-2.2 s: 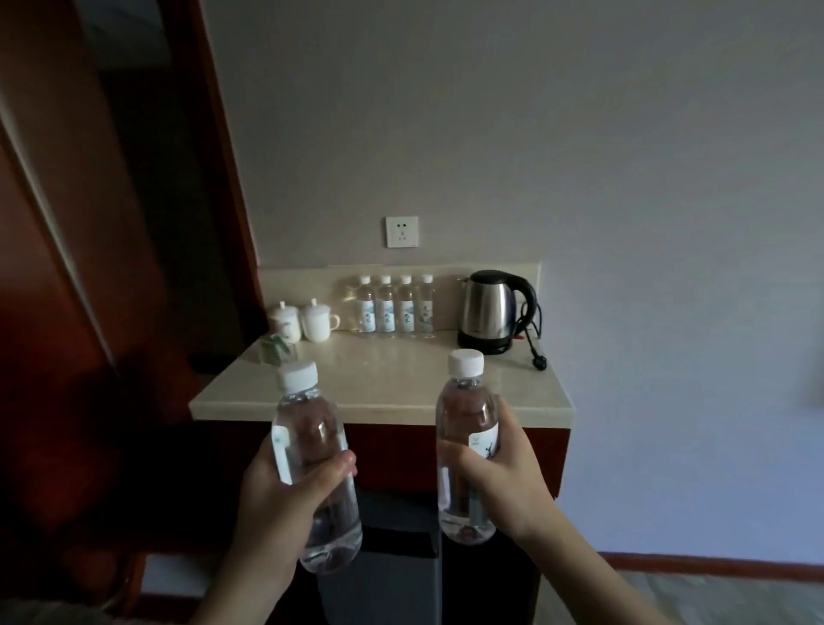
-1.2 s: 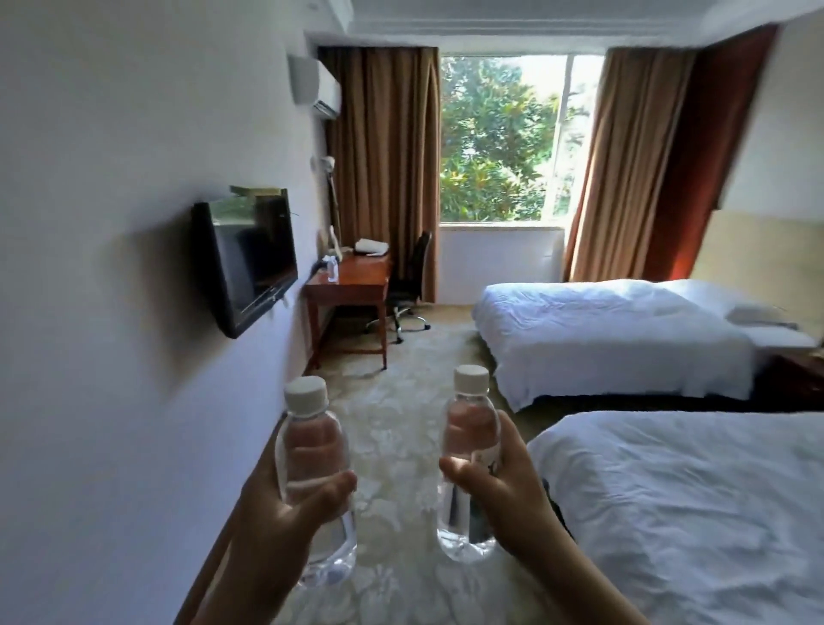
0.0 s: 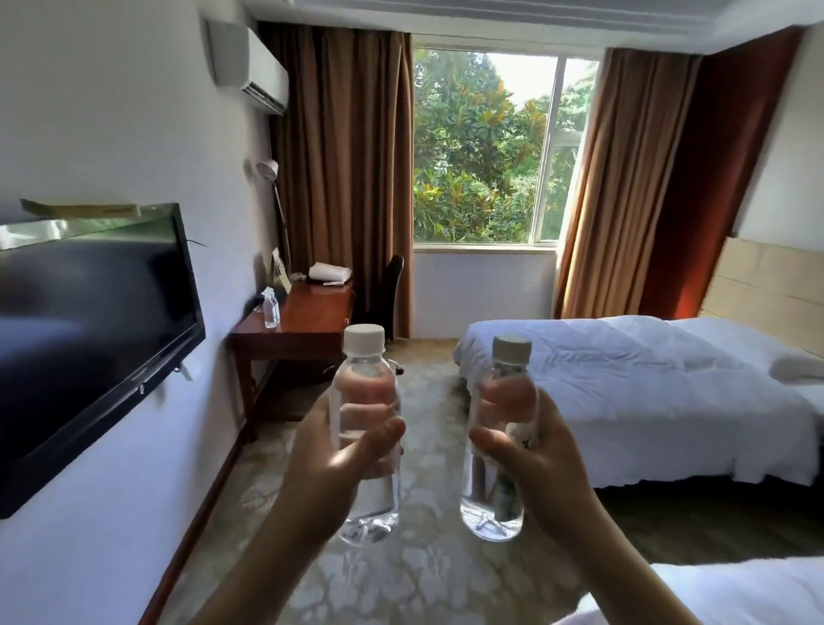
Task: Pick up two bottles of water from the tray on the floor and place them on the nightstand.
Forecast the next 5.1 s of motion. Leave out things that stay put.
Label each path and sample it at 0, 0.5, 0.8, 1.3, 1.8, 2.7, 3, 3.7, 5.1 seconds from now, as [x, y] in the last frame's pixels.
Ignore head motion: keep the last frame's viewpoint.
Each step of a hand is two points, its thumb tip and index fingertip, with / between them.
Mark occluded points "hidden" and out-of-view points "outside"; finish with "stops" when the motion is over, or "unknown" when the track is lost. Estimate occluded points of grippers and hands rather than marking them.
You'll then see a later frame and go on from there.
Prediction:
clear water bottle with white cap: [366, 438] [453, 304] [478, 267] [527, 259] [638, 265] [781, 265] [821, 261] outside outside
clear water bottle with white cap: [500, 441] [506, 317] [518, 281] [563, 265] [673, 283] outside outside outside outside
left hand: [401, 430]/[386, 393] [471, 297]/[461, 291] [496, 260]/[484, 260] [536, 256]/[537, 252] [647, 263]/[653, 262] [791, 266]/[797, 262] outside outside outside
right hand: [473, 437]/[489, 402] [491, 307]/[501, 300] [506, 273]/[514, 269] [553, 258]/[566, 256] [663, 276]/[685, 278] [816, 275]/outside outside outside outside

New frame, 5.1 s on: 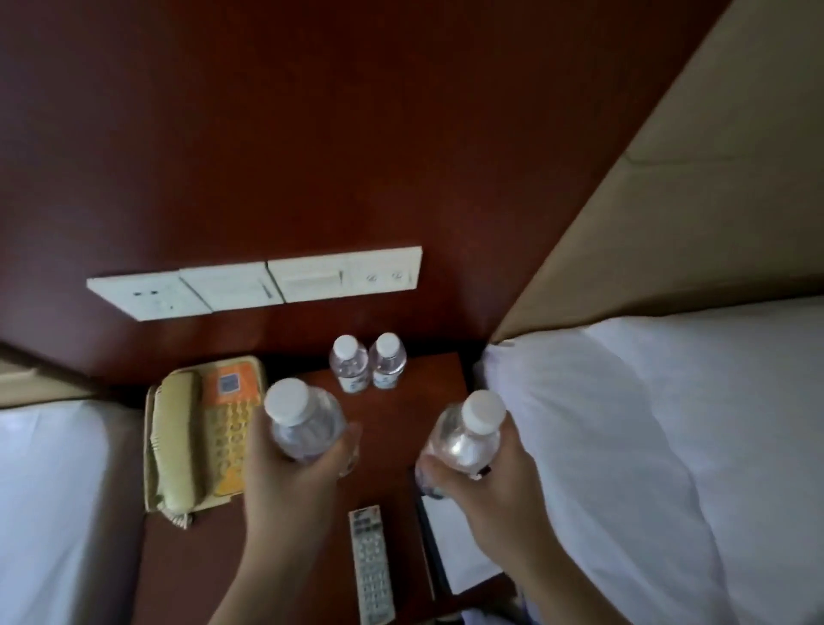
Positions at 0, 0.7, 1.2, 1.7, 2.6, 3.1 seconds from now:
clear water bottle with white cap: [309, 428] [337, 430] [341, 436] [306, 379] [308, 364] [308, 363]
clear water bottle with white cap: [458, 445] [422, 421] [428, 422] [437, 383] [435, 350] [431, 350]
left hand: [359, 433]/[326, 416] [373, 433]/[326, 410] [356, 462]/[339, 416] [329, 398]/[303, 368] [321, 404]/[328, 378] [322, 403]/[330, 380]
right hand: [420, 469]/[452, 426] [400, 444]/[420, 405] [402, 450]/[420, 410] [413, 412]/[433, 373] [406, 388]/[421, 353] [403, 388]/[420, 348]

